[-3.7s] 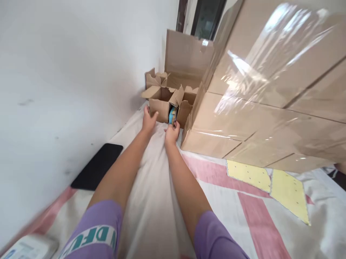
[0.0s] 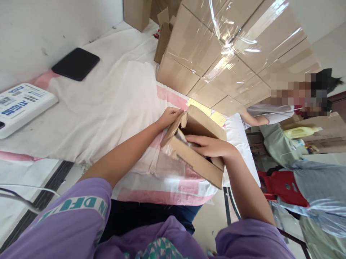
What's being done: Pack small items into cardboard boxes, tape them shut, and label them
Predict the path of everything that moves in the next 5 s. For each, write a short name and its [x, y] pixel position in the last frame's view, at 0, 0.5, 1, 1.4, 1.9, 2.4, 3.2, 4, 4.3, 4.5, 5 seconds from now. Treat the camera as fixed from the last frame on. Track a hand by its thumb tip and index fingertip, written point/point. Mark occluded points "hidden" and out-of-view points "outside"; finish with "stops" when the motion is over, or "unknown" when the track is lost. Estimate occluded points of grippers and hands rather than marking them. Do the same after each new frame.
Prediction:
worn cardboard box with old tape: [195, 146] [194, 152] [194, 154] [194, 149] [194, 147] [196, 149] [191, 134] stops
colorful printed packet: [182, 137] [195, 158] [195, 158] hidden hidden hidden hidden hidden hidden hidden hidden
left hand: [186, 109]/[175, 119] [185, 103]/[179, 119] [187, 107]/[181, 119] [188, 116]/[181, 124] [185, 116]/[182, 124] [196, 129]/[189, 128] [197, 181]/[204, 189] [215, 163]/[225, 145] [215, 164]/[224, 150] stops
right hand: [189, 148]/[177, 141] [225, 158]/[220, 151] [213, 182]/[233, 164] [217, 163]/[233, 150] [218, 160]/[229, 150] [225, 171]/[233, 160] [232, 159]/[225, 158] [224, 153]/[225, 156] unknown

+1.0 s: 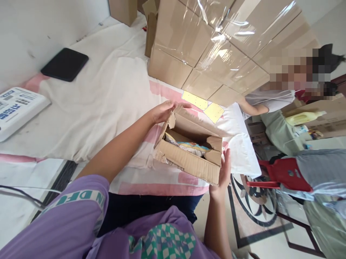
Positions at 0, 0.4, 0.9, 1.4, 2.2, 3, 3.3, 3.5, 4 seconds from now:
worn cardboard box with old tape: [190, 145] [190, 140] [190, 138] [191, 140] [186, 125] stops
left hand: [178, 97]/[175, 111] [179, 106]/[175, 116] [177, 107]/[175, 115] [187, 118]/[181, 118] [193, 170]/[200, 177] [214, 153]/[223, 135] [214, 154]/[223, 140] stops
right hand: [210, 170]/[229, 151] [212, 151]/[228, 138] [214, 148]/[224, 138] [222, 159]/[230, 148] [230, 148]/[224, 148] [223, 143]/[224, 146] unknown

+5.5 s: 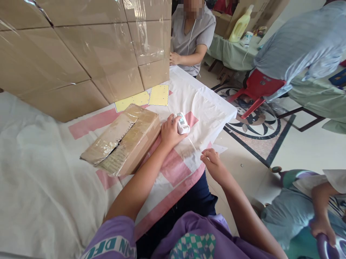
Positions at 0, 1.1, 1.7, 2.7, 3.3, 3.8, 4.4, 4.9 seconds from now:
strip of clear tape: hidden hidden hidden hidden hidden [185, 143] [129, 179] [109, 163]
left hand: [185, 133]/[180, 118] [185, 131]/[188, 133] [192, 136]/[190, 138] [192, 140]/[195, 139] [183, 134]/[180, 115] [183, 130]/[179, 114] [126, 182]/[128, 178] [80, 152]/[89, 152]
right hand: [202, 155]/[204, 162] [203, 160]/[206, 167] [197, 129]/[197, 134] unknown

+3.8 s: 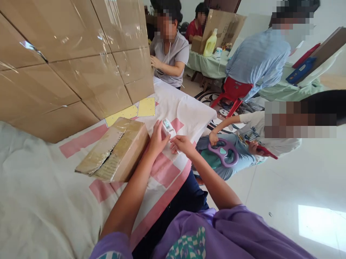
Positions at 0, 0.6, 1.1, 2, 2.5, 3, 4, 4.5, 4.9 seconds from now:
worn cardboard box with old tape: [115, 150] [115, 150] [115, 150] [117, 147] [117, 149] [123, 152] [127, 149] [125, 161] [159, 129]
strip of clear tape: [173, 146] [122, 181] [102, 168] [113, 145] [116, 147] hidden hidden hidden hidden
left hand: [170, 135]/[164, 121] [119, 183]/[120, 180] [77, 160]/[84, 160] [96, 136]/[96, 144] [105, 140]/[104, 145] [113, 146]/[112, 146] [98, 147]/[105, 148] [97, 148]/[107, 149] [100, 147]/[109, 151]
right hand: [171, 140]/[171, 143] [128, 182]/[125, 193] [125, 169]/[117, 165] [132, 151]/[138, 159] [132, 155]/[139, 162] [142, 138]/[144, 143] [127, 139]/[123, 124] [142, 155]/[133, 144] [184, 118]/[176, 110]

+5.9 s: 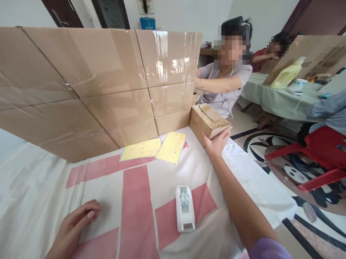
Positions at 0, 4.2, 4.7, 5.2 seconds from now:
left hand: [97, 211]/[99, 214] [91, 246]/outside [91, 239]/[78, 255] outside

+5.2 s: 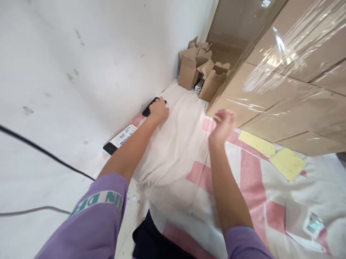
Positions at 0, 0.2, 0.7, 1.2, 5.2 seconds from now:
black smartphone: [153, 107] [158, 109] [153, 109] [153, 109] [174, 108]
small white printed carton: [198, 87] [198, 87] [198, 87] [198, 87] [231, 205]
left hand: [168, 111]/[163, 103] [162, 111]/[157, 105] [161, 111]/[157, 108] [161, 111]/[157, 108] unknown
right hand: [209, 111]/[209, 109] [197, 117]/[196, 118] [200, 118]/[199, 119] [201, 118]/[199, 119] [257, 217]/[247, 208]

